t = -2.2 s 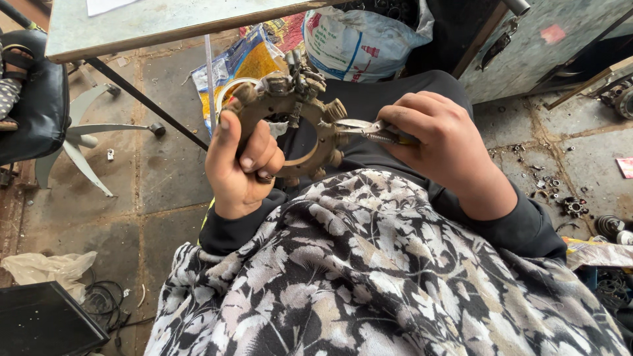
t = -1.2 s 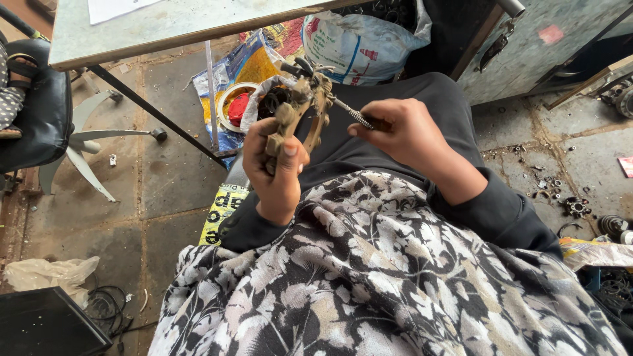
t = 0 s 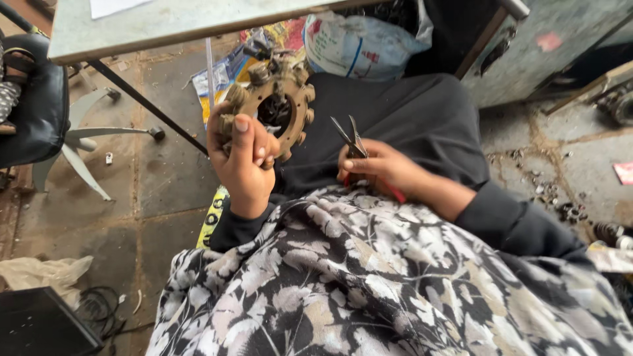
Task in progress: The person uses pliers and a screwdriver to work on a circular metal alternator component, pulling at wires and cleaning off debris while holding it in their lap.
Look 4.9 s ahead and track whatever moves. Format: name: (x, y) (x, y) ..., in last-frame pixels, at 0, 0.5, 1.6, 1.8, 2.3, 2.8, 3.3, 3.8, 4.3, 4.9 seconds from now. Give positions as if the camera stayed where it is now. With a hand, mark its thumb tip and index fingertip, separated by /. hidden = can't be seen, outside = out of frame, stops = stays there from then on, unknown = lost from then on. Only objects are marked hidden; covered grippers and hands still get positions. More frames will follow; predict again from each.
circular metal alternator component: (272, 109) (253, 122) (323, 131) (323, 129) (282, 107) (292, 113) (289, 117) (286, 122) (284, 121) (281, 107)
pliers with yellow and red handles: (359, 153) (390, 157) (402, 134) (410, 123) (401, 134) outside hidden hidden hidden hidden
left hand: (240, 123)/(236, 106) (217, 120)/(226, 131) (325, 136)/(320, 131) (327, 137)/(324, 131) (281, 105)/(276, 103) (289, 107)/(286, 108) (289, 114)/(286, 113) (285, 118)/(285, 119) (282, 116)/(282, 117) (298, 111)/(282, 92)
right hand: (349, 165)/(341, 166) (381, 167)/(355, 177) (415, 159)/(389, 151) (410, 155)/(386, 138) (401, 157)/(385, 132) (373, 13)/outside outside outside outside (407, 27)/(405, 25)

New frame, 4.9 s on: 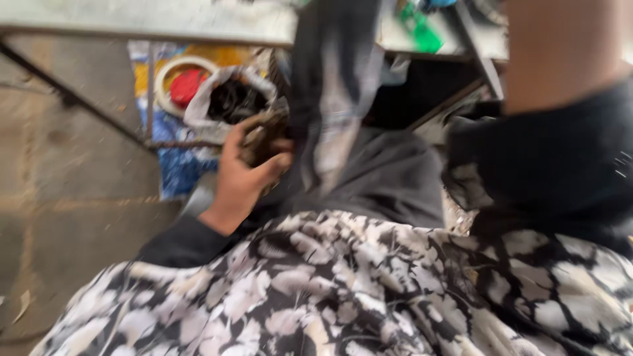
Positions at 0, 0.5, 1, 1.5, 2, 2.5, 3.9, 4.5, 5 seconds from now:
circular metal alternator component: (265, 143) (279, 174) (194, 101) (257, 125) (250, 134) (261, 144) (283, 166) (293, 169) (301, 170)
pliers with yellow and red handles: hidden hidden (473, 107) (446, 194) (363, 137) (336, 141) (463, 190) (350, 216) (387, 204)
grey checked cloth: (336, 89) (283, 106) (326, 111) (339, 153) (322, 151) (325, 164) (330, 194) stops
left hand: (285, 155)/(269, 123) (298, 161)/(283, 153) (213, 116)/(214, 83) (269, 147)/(268, 113) (261, 156)/(260, 119) (264, 165)/(272, 134) (283, 191)/(291, 152) (295, 182)/(295, 166) (307, 188)/(303, 173)
right hand: (420, 76)/(417, 70) (446, 82)/(432, 76) (479, 123)/(461, 105) (434, 209)/(435, 177) (358, 146)/(356, 126) (339, 154)/(328, 129) (455, 205)/(434, 181) (364, 231)/(355, 203) (378, 221)/(364, 207)

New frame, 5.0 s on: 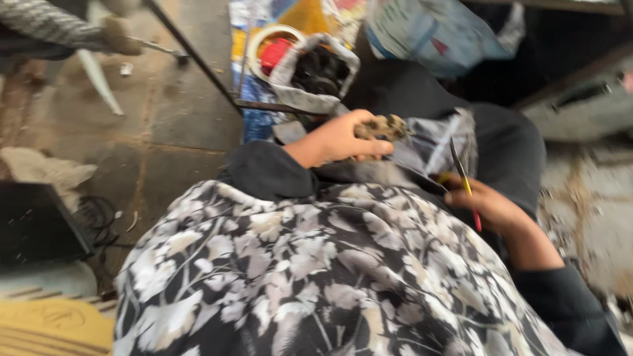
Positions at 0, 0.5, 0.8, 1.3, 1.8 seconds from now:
pliers with yellow and red handles: (463, 180) (507, 155) (438, 165) (431, 160) (429, 148)
right hand: (451, 197)/(435, 183) (494, 156)/(469, 157) (431, 178)/(443, 165) (435, 174)/(449, 151) (439, 158)/(450, 151)

